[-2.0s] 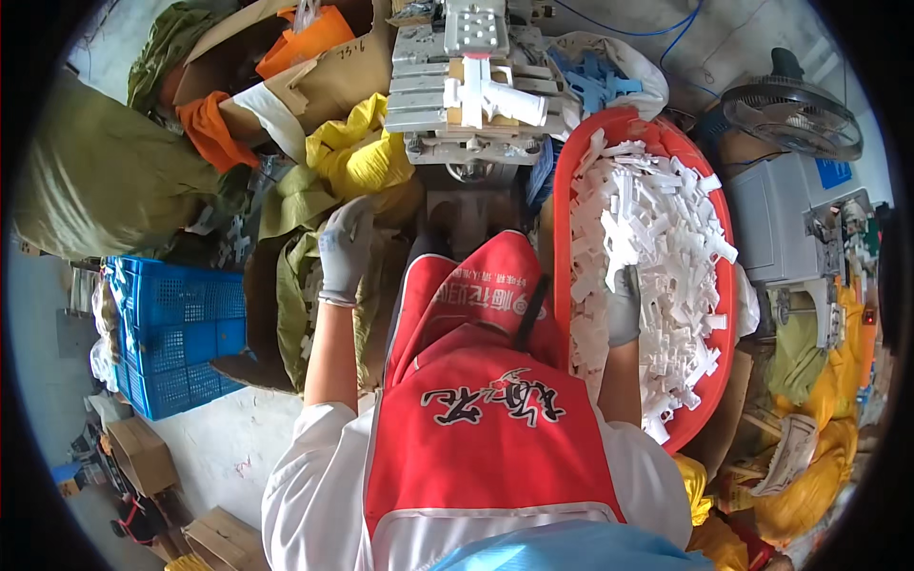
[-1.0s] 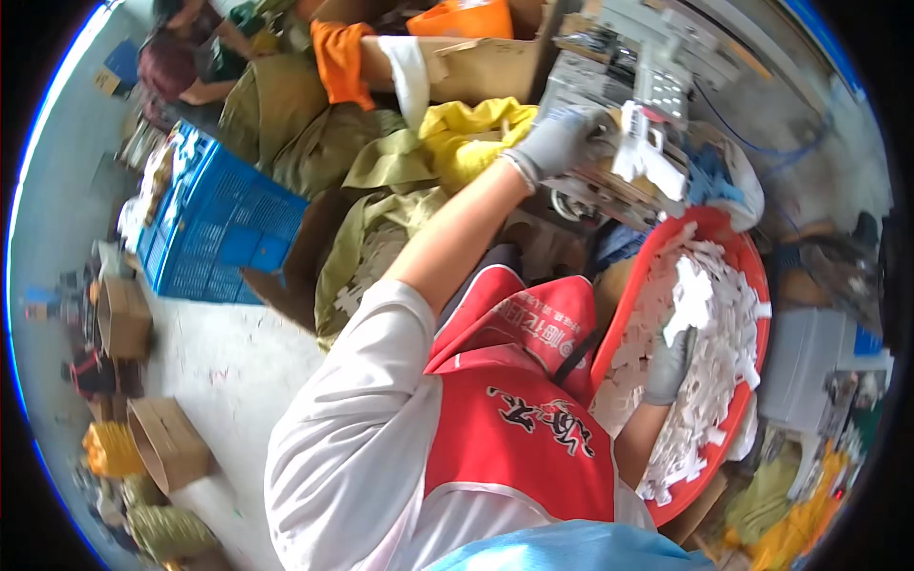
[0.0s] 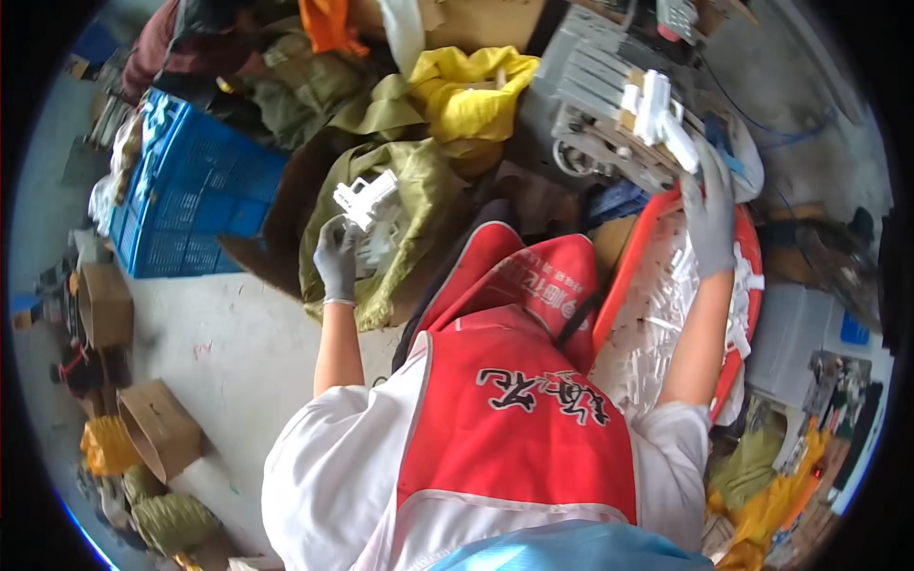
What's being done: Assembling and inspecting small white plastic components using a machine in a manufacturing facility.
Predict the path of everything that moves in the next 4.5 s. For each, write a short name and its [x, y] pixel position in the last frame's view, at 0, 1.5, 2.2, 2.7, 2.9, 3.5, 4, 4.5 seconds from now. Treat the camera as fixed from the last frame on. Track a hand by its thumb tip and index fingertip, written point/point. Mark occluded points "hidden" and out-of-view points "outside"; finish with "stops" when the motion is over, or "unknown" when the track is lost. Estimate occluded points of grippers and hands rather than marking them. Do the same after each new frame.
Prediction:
white plastic toy gun shell: [663, 121] [665, 122] [665, 122] [665, 122] [665, 122] [538, 75] [435, 137] [360, 227]
white plastic toy gun shell: hidden [643, 327] [634, 290] [649, 282] [649, 297] [638, 111] [622, 107] [607, 106]
left hand: [351, 228]/[341, 221] [403, 234]/[404, 227] [456, 203]/[457, 193] [543, 123]/[549, 109] [602, 94]/[611, 75] [487, 92]/[482, 77] [399, 166]/[395, 155] [336, 239]/[329, 231]
right hand: [687, 175]/[696, 144] [665, 331]/[661, 325] [628, 306]/[649, 297] [637, 301]/[655, 287] [646, 320]/[663, 307] [684, 163]/[690, 134] [669, 146]/[659, 112] [676, 287]/[681, 273]

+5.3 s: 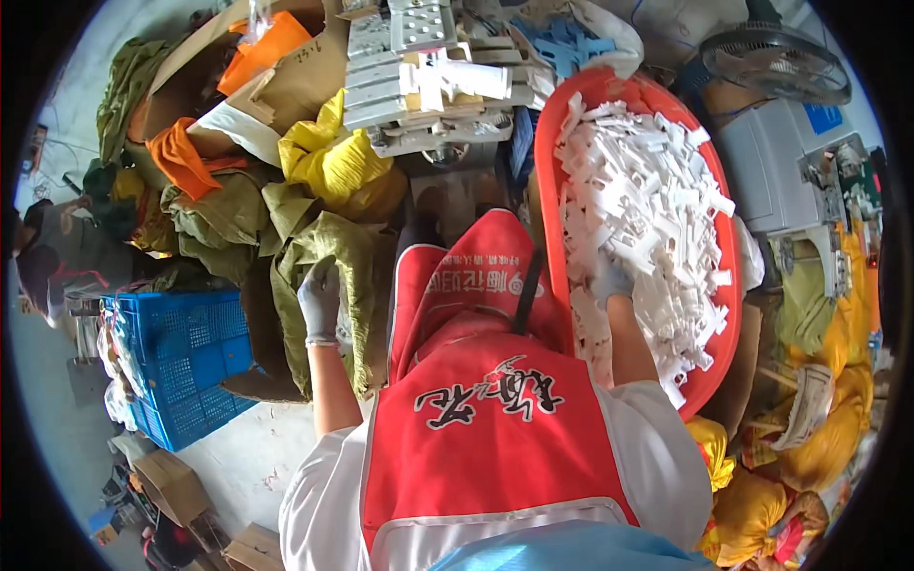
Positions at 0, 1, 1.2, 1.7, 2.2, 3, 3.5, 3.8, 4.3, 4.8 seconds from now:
white plastic toy gun shell: [447, 79] [434, 71] [393, 81] [299, 243] hidden hidden hidden hidden hidden hidden
white plastic toy gun shell: [628, 250] [542, 66] [489, 43] [448, 74] [449, 78] [449, 78] [449, 78] [448, 69] [308, 181] [301, 281]
white plastic toy gun shell: hidden hidden hidden hidden hidden [614, 258] [621, 228] [619, 175] [446, 74] [444, 73]
left hand: [333, 267]/[331, 258] [387, 90]/[376, 75] [338, 117]/[324, 100] [277, 280]/[275, 270] [294, 314]/[288, 310] [335, 274]/[335, 265] [371, 118]/[365, 99] [409, 87]/[405, 62] [297, 217]/[291, 209] [285, 308]/[281, 303]
right hand: [595, 274]/[605, 244] [580, 109]/[577, 83] [526, 75]/[521, 50] [496, 92]/[474, 62] [640, 256]/[640, 240] [628, 271]/[630, 247] [641, 251]/[645, 230] [633, 199]/[635, 177] [497, 83]/[480, 67] [598, 190]/[598, 183]

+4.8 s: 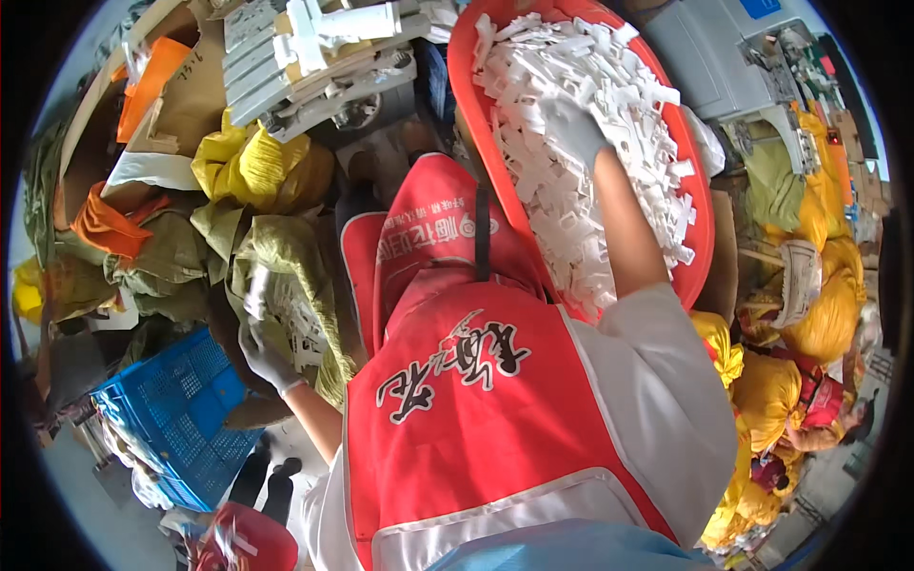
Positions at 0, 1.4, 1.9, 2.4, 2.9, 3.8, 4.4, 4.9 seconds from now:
white plastic toy gun shell: [328, 29] [328, 29] [333, 28] [304, 146] [355, 265] [372, 289] [366, 297] [369, 299]
left hand: [251, 326]/[246, 321] [259, 135]/[250, 116] [305, 63]/[292, 35] [317, 186]/[287, 166] [316, 232]/[321, 225] [344, 266]/[338, 258] [339, 279]/[330, 269] [347, 284]/[335, 273]
right hand: [537, 112]/[535, 105] [520, 170]/[515, 166] [529, 178]/[526, 170] [366, 184]/[323, 170] [356, 204]/[345, 205] [391, 274]/[375, 244] [388, 283]/[373, 250] [385, 285]/[378, 252]

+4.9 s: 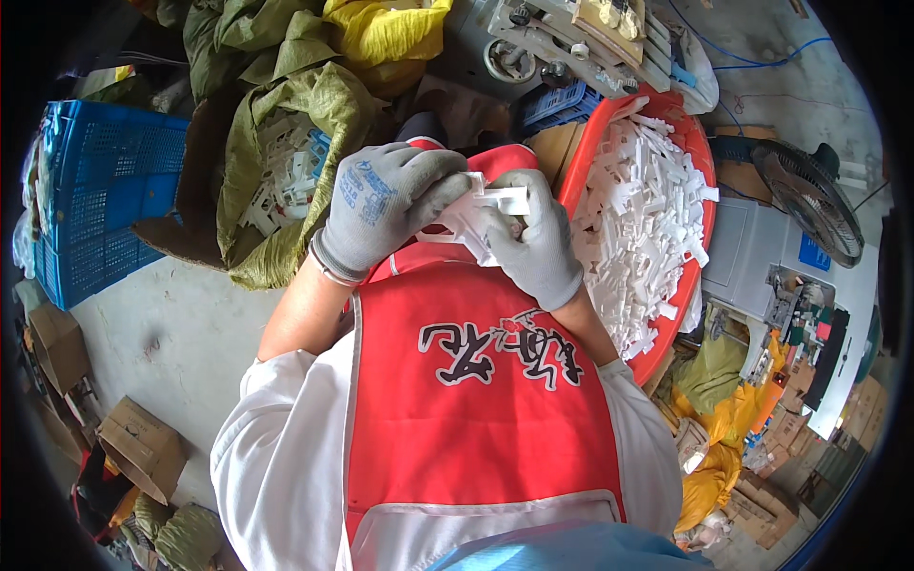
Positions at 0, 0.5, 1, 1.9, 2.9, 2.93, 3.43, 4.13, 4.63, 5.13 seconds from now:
white plastic toy gun shell: [471, 214] [470, 213] [451, 174] [467, 130] [387, 20] [389, 12] hidden hidden hidden hidden
white plastic toy gun shell: hidden hidden hidden hidden hidden hidden hidden hidden [590, 231] [605, 199]
left hand: [460, 184]/[456, 165] [460, 174]/[454, 162] [413, 145]/[420, 138] [445, 178]/[457, 172] [366, 46]/[374, 45] [365, 35]/[375, 35] [399, 117]/[404, 109] [406, 131]/[409, 120] [408, 138]/[410, 126] [426, 157]/[431, 146]
right hand: [477, 214]/[498, 182] [481, 213]/[495, 174] [492, 199]/[476, 169] [498, 182]/[496, 138] [493, 209]/[490, 190] [495, 212]/[491, 194] [580, 297]/[591, 287] [599, 257]/[616, 268] [592, 250]/[606, 233] [577, 217]/[596, 203]

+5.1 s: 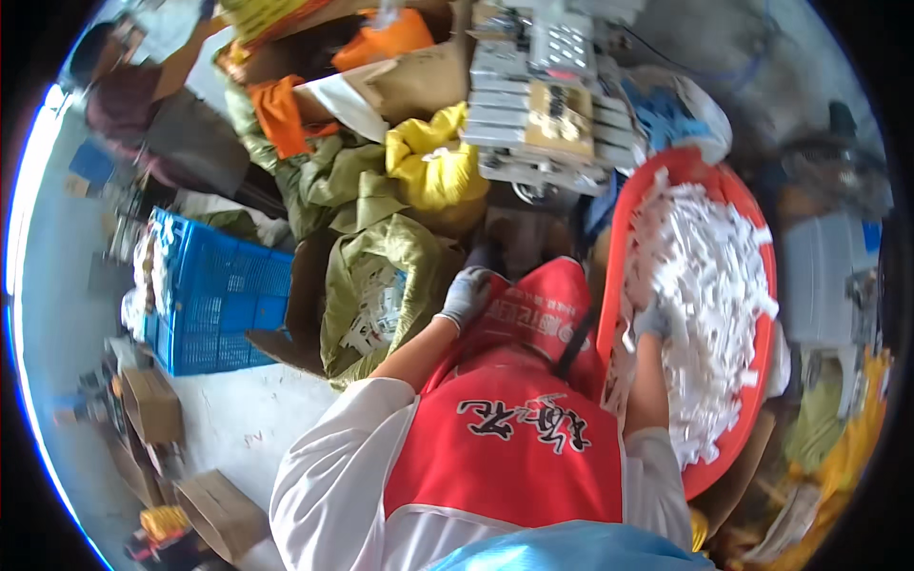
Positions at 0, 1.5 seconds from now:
white plastic toy gun shell: [663, 283] [562, 121]
right hand: [639, 309]/[656, 289] [598, 143]/[588, 117]

